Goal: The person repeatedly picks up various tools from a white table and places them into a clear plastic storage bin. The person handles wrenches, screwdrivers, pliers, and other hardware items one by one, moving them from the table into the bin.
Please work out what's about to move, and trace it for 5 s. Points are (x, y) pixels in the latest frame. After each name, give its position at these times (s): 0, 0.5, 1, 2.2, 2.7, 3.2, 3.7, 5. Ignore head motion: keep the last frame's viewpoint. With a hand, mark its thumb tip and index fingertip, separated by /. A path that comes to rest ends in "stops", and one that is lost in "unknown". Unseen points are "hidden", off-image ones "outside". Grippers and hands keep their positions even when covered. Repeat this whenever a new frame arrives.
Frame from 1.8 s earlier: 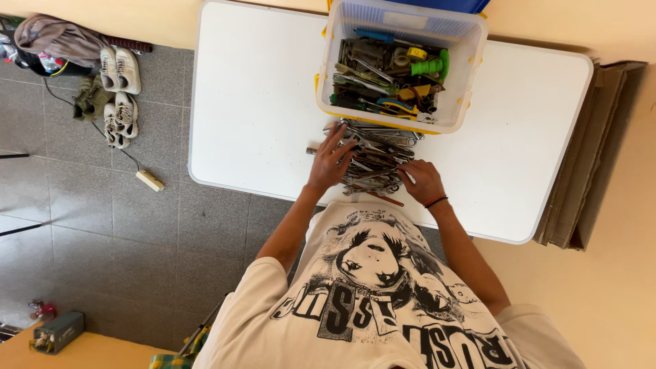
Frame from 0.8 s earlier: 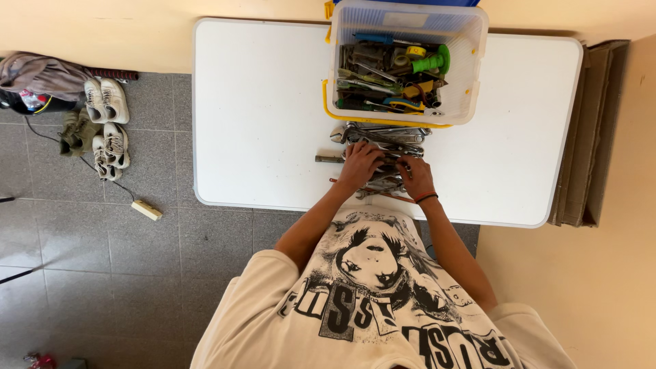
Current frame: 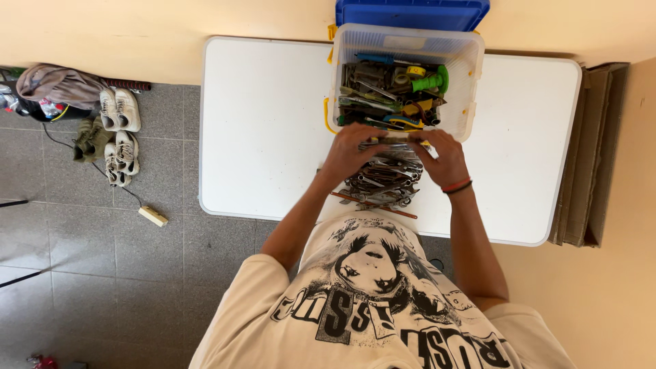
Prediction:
dark steel wrench: (395, 139) (383, 91) hidden hidden hidden hidden hidden hidden
dark open-end wrench: hidden hidden hidden (391, 169) (408, 162) (392, 113) (379, 94) hidden
left hand: (387, 147)/(385, 134) (368, 99)/(371, 86) (374, 146)/(376, 141) (377, 170)/(376, 160) (390, 165)/(388, 150) (374, 119)/(370, 109) (356, 98)/(358, 89) (359, 188)/(363, 176)
right hand: (412, 147)/(414, 136) (393, 96)/(394, 82) (412, 149)/(410, 142) (407, 178)/(412, 165) (432, 170)/(441, 157) (412, 120)/(414, 103) (394, 101)/(399, 83) (406, 196)/(412, 190)

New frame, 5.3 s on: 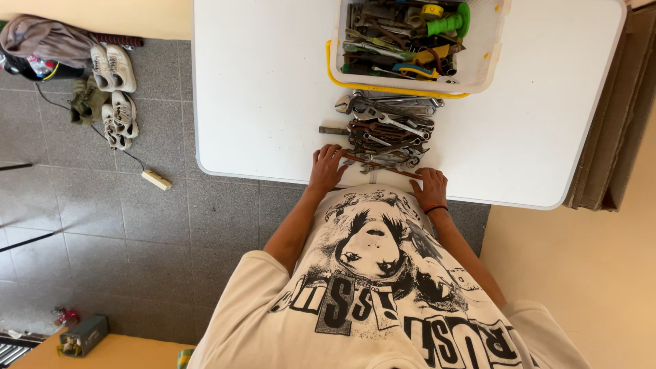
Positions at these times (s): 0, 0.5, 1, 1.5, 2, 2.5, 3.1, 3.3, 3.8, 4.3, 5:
thin orange hacksaw blade: (380, 166) (376, 166) (367, 175) (367, 177) (374, 152) (390, 46) (391, 3) (394, 8) hidden hidden hidden
left hand: (345, 167)/(345, 151) (343, 167)/(342, 162) (337, 179)/(338, 176) (340, 178)/(339, 176) (345, 146)/(347, 137) (351, 55)/(350, 46) (343, 18)/(343, 15) (344, 34)/(345, 31) (367, 95)/(374, 89) (369, 180)/(367, 172) (366, 191)/(371, 176)
right hand: (412, 181)/(418, 172) (385, 173)/(378, 165) (382, 167)/(381, 165) (388, 172)/(391, 170) (436, 154)/(437, 145) (456, 50)/(451, 45) (435, 23)/(437, 16) (438, 31)/(439, 25) (432, 89)/(435, 82) (391, 182)/(387, 169) (397, 174)/(391, 167)

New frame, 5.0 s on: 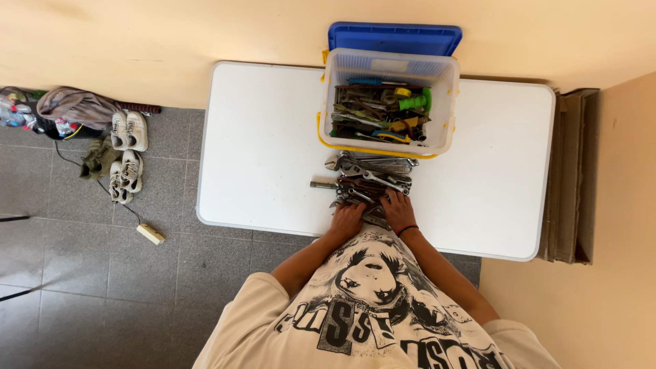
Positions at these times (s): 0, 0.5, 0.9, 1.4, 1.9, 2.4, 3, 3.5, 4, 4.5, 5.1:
gray metal spanner: hidden (369, 204) (388, 167) (377, 106) (373, 104) hidden hidden hidden hidden hidden hidden
shiny combination wrench: (384, 182) (384, 182) (384, 182) (384, 182) (384, 182) (384, 182) (384, 182) (394, 182) (393, 177) (390, 155) (367, 104)
left hand: (360, 221)/(364, 208) (360, 212)/(362, 202) (371, 179)/(374, 168) (354, 107)/(359, 104) (351, 102)/(358, 97) (360, 137)/(359, 124) (378, 185)/(379, 168) (378, 182)/(376, 178) (372, 184)/(369, 173) (365, 162)/(365, 148) (344, 106)/(344, 107)
right hand: (388, 206)/(382, 199) (385, 201)/(381, 196) (402, 178)/(402, 169) (389, 116)/(388, 106) (383, 116)/(385, 102) (398, 149)/(400, 140) (404, 191)/(409, 179) (406, 191)/(408, 186) (412, 186)/(414, 176) (414, 165)/(415, 154) (384, 120)/(385, 111)

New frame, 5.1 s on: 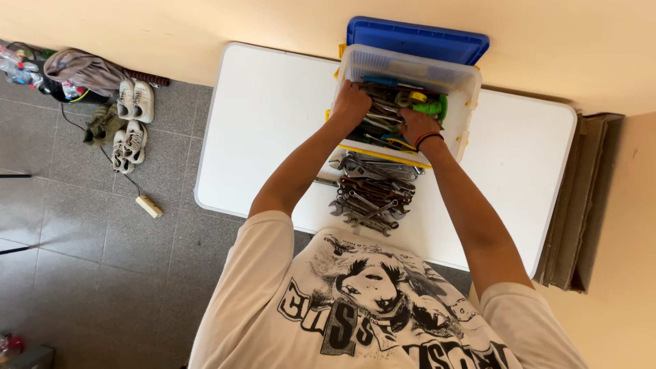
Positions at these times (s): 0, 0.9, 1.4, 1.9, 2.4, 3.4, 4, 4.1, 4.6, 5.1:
long rusty metal tool: hidden hidden (376, 186) (387, 185) (388, 171) (392, 94) hidden hidden hidden hidden
left hand: (359, 109)/(359, 110) (356, 177)/(356, 156) (356, 185)/(357, 177) (362, 189)/(362, 183) (355, 175)/(360, 164) (361, 93)/(363, 92) (370, 124)/(369, 114) (369, 127)/(367, 117) (352, 176)/(351, 155) (348, 187)/(346, 178)
right hand: (399, 128)/(401, 118) (397, 189)/(396, 182) (397, 197)/(398, 194) (411, 197)/(414, 193) (426, 182)/(428, 176) (415, 105)/(420, 97) (406, 130)/(416, 122) (405, 142)/(413, 133) (387, 186)/(406, 168) (393, 203)/(396, 196)

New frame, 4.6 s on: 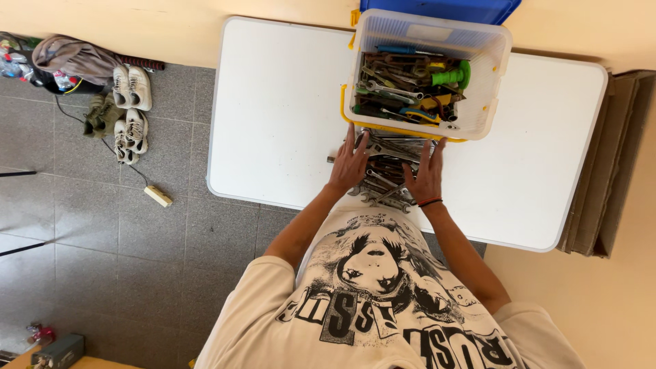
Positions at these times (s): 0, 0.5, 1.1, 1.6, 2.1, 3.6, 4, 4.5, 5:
rusty brown wrench: hidden hidden (391, 168) (401, 172) (415, 109) hidden hidden hidden hidden
slim silver wrench: hidden hidden hidden hidden hidden hidden hidden (396, 191) (406, 182)
left hand: (368, 153)/(367, 131) (363, 165)/(362, 156) (367, 166)/(366, 156) (370, 174)/(369, 154) (379, 114)/(379, 98) (375, 133)/(378, 117) (369, 175)/(371, 162) (379, 192)/(382, 173) (390, 193)/(389, 182)
right hand: (406, 162)/(427, 141) (410, 179)/(413, 172) (412, 179)/(413, 170) (436, 184)/(436, 170) (456, 119)/(457, 112) (444, 153)/(448, 151) (418, 187)/(420, 180) (422, 191)/(415, 182) (429, 186)/(428, 176)

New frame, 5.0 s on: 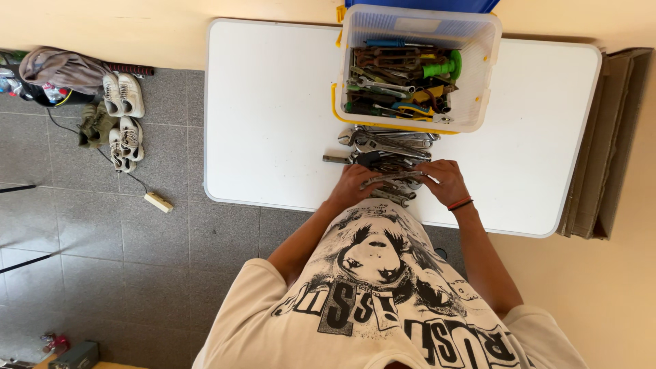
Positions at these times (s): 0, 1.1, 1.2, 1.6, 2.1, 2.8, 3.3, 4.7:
slim silver wrench: (396, 176) (397, 106) (396, 107) (396, 110) stops
large adjustable wrench: (393, 149) (393, 149) (393, 149) (393, 149) (393, 149) (393, 149) (382, 147) (400, 76)
left hand: (381, 187)/(379, 177) (365, 109)/(364, 106) (366, 110)/(364, 108) (373, 119)/(367, 109) (386, 104)/(378, 92) (365, 149)/(335, 132) (349, 143)/(342, 132) (348, 87)/(349, 64)
right hand: (419, 178)/(417, 169) (418, 116)/(420, 107) (418, 119)/(419, 110) (423, 125)/(423, 113) (436, 102)/(439, 94) (424, 170)/(427, 157) (417, 161)/(417, 150) (458, 88)/(459, 78)

